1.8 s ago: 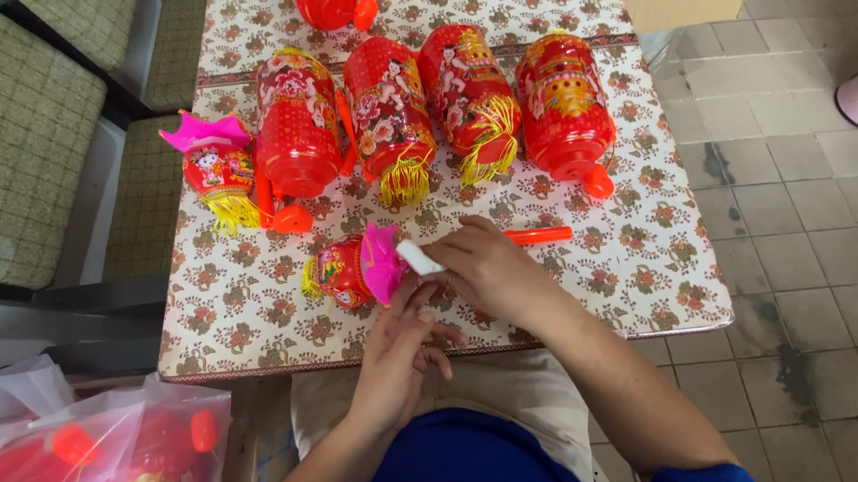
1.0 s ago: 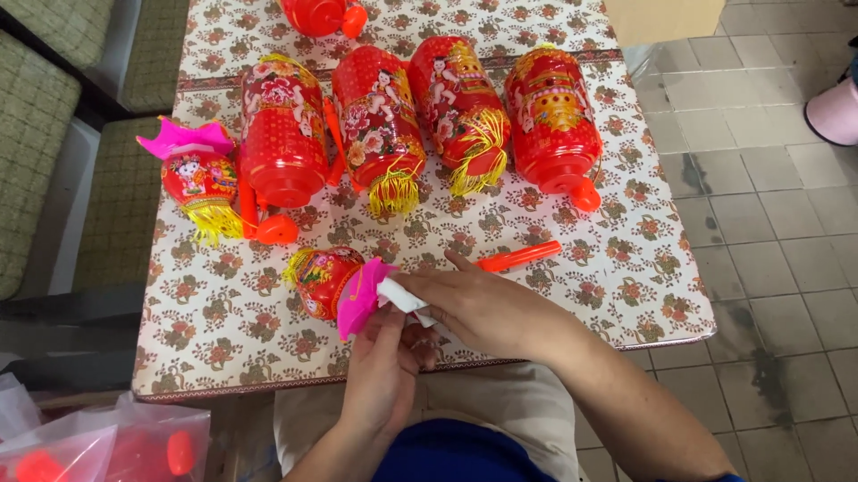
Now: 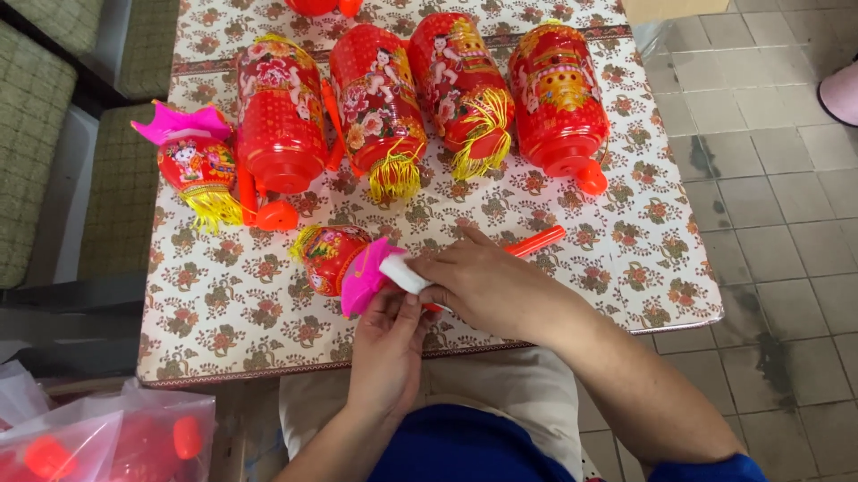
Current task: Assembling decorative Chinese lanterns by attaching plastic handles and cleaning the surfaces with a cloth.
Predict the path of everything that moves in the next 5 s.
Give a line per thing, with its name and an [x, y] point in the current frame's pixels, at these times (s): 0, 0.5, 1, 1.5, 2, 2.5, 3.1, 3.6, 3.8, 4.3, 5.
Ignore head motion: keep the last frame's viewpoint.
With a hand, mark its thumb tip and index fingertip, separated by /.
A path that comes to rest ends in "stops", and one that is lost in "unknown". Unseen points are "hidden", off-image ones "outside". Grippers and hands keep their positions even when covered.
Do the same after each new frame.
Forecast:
small red lantern with pink top and yellow tassel: [345, 264] [346, 260] [346, 257] [342, 251] [341, 249] [340, 251] [339, 253] [352, 258] [352, 258] [378, 252] [376, 232]
white cloth: [404, 274] [404, 275] [404, 283] [415, 273] [433, 253] [431, 251] [399, 243] [430, 233] [440, 222] [475, 183] [426, 265]
orange plastic lantern handle: [513, 250] [522, 246] [524, 246] [526, 246] [545, 240] [544, 242] [511, 249] [522, 252] stops
left hand: [411, 295]/[410, 272] [404, 305]/[399, 280] [401, 306]/[397, 280] [420, 292]/[415, 262] [420, 292]/[416, 272] [421, 285]/[423, 269] [428, 277]/[438, 267] [408, 323]/[414, 314] [354, 293]/[315, 229] [386, 295]/[349, 220] [406, 274]/[348, 193]
right hand: [425, 293]/[404, 269] [417, 288]/[408, 272] [424, 294]/[406, 280] [424, 283]/[408, 253] [443, 288]/[448, 277] [449, 276]/[461, 284] [437, 272]/[409, 243] [483, 229]/[442, 225] [472, 221]/[446, 213] [492, 201]/[489, 195] [455, 274]/[434, 258]

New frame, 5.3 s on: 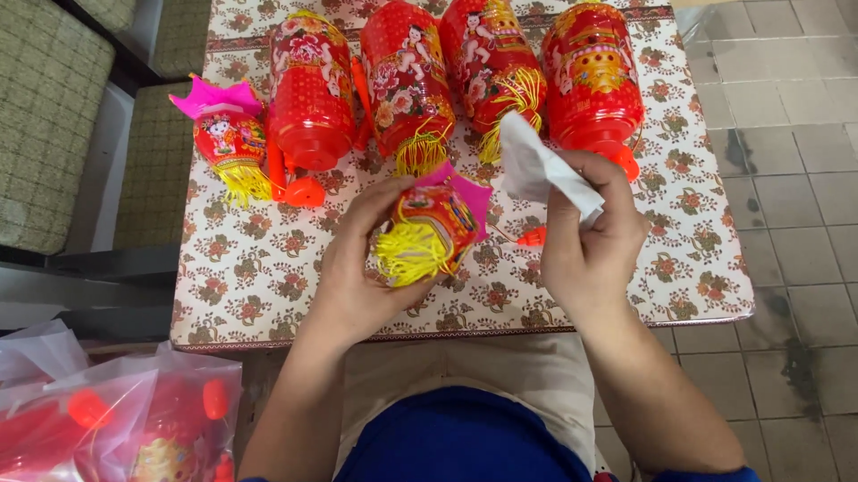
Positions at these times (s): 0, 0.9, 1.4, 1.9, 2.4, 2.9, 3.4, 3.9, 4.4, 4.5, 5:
small red lantern with pink top and yellow tassel: [432, 228] [450, 223] [444, 220] [436, 237] [415, 230] [402, 228] [425, 222] [449, 215] [440, 240] [437, 240] [443, 250]
white cloth: [543, 167] [476, 191] [486, 203] [503, 220] [468, 245] [454, 258] [478, 182] [477, 175] [458, 200] stops
left hand: [440, 268]/[399, 184] [435, 253]/[404, 182] [462, 251]/[394, 192] [454, 287]/[402, 193] [456, 284]/[381, 169] [439, 270]/[363, 171] [438, 270]/[394, 178] [443, 265]/[396, 171] [461, 301]/[412, 182] [459, 300]/[410, 184] [455, 313]/[407, 184]
right hand: [568, 195]/[556, 164] [442, 270]/[478, 175] [445, 260]/[481, 176] [494, 235]/[451, 197] [460, 281]/[449, 188] [443, 285]/[445, 200] [483, 200]/[456, 227] [480, 231]/[471, 169] [454, 283]/[454, 190] [452, 285]/[453, 190] [449, 297]/[447, 205]

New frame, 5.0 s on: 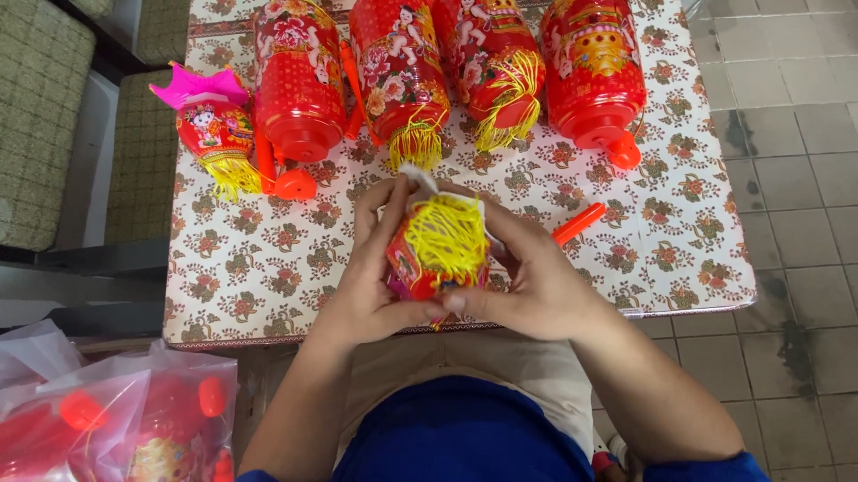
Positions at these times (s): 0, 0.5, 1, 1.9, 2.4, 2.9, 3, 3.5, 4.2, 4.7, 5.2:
small red lantern with pink top and yellow tassel: [438, 248] [441, 225] [445, 241] [422, 238] [420, 235] [422, 238] [425, 242] [421, 243] [416, 230] stops
white cloth: [449, 197] [461, 187] [434, 188] [428, 184] [435, 191] [439, 196] [436, 199] [433, 206] [452, 196] [445, 200] [454, 203]
left hand: [453, 310]/[400, 178] [452, 267]/[380, 183] [453, 290]/[408, 188] [440, 283]/[386, 194] [433, 292]/[376, 185] [441, 276]/[374, 184] [435, 287]/[377, 187] [444, 280]/[365, 195] [429, 285]/[359, 189] [432, 278]/[374, 182] [434, 267]/[374, 186]
right hand: [447, 295]/[442, 200] [417, 271]/[458, 176] [432, 304]/[444, 185] [424, 290]/[433, 176] [416, 298]/[442, 182] [416, 308]/[448, 178] [420, 307]/[448, 168] [410, 305]/[433, 170] [425, 291]/[448, 160] [431, 276]/[441, 168] [443, 269]/[450, 174]

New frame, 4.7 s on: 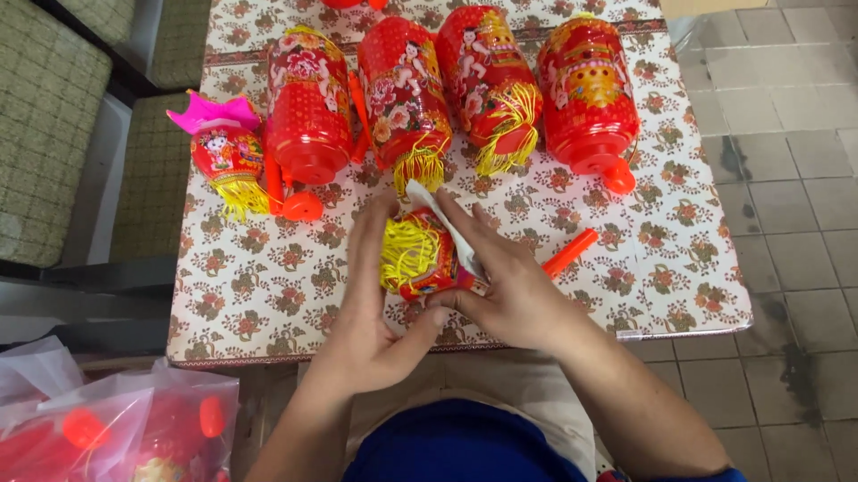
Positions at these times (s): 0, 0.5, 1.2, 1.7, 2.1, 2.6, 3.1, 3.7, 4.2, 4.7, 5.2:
small red lantern with pink top and yellow tassel: [420, 256] [419, 250] [436, 262] [434, 264] [429, 254] [450, 246] [449, 269] [448, 261] [440, 250] [422, 232] [430, 238]
white cloth: [448, 225] [456, 228] [463, 232] [465, 230] [473, 228] [493, 225] [488, 246] [488, 236] [479, 238] [466, 234] [479, 220]
left hand: [435, 300]/[381, 209] [437, 290]/[381, 212] [435, 301]/[395, 224] [445, 298]/[377, 217] [446, 293]/[371, 232] [454, 295]/[387, 229] [449, 314]/[412, 234] [452, 307]/[402, 218] [445, 294]/[396, 215] [437, 269]/[364, 202] [423, 277]/[390, 190]
right hand: [433, 297]/[444, 195] [445, 291]/[453, 201] [448, 302]/[448, 201] [445, 303]/[446, 200] [435, 297]/[449, 198] [432, 303]/[455, 187] [437, 326]/[440, 200] [437, 310]/[437, 193] [419, 295]/[431, 180] [416, 275]/[440, 171] [454, 272]/[455, 169]

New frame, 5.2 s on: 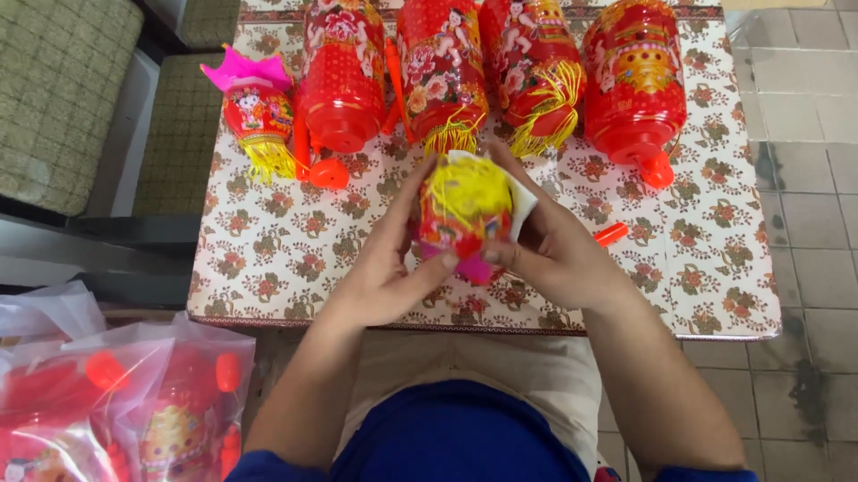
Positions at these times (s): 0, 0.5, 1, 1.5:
small red lantern with pink top and yellow tassel: [465, 214] [439, 194] [444, 211] [431, 211]
white cloth: [517, 199] [484, 232] [496, 237] [508, 196]
left hand: [454, 254]/[429, 162] [474, 234]/[396, 180] [470, 245]/[395, 165] [454, 256]/[380, 164]
right hand: [486, 251]/[497, 146] [482, 252]/[493, 188] [506, 247]/[492, 191] [526, 213]/[514, 166]

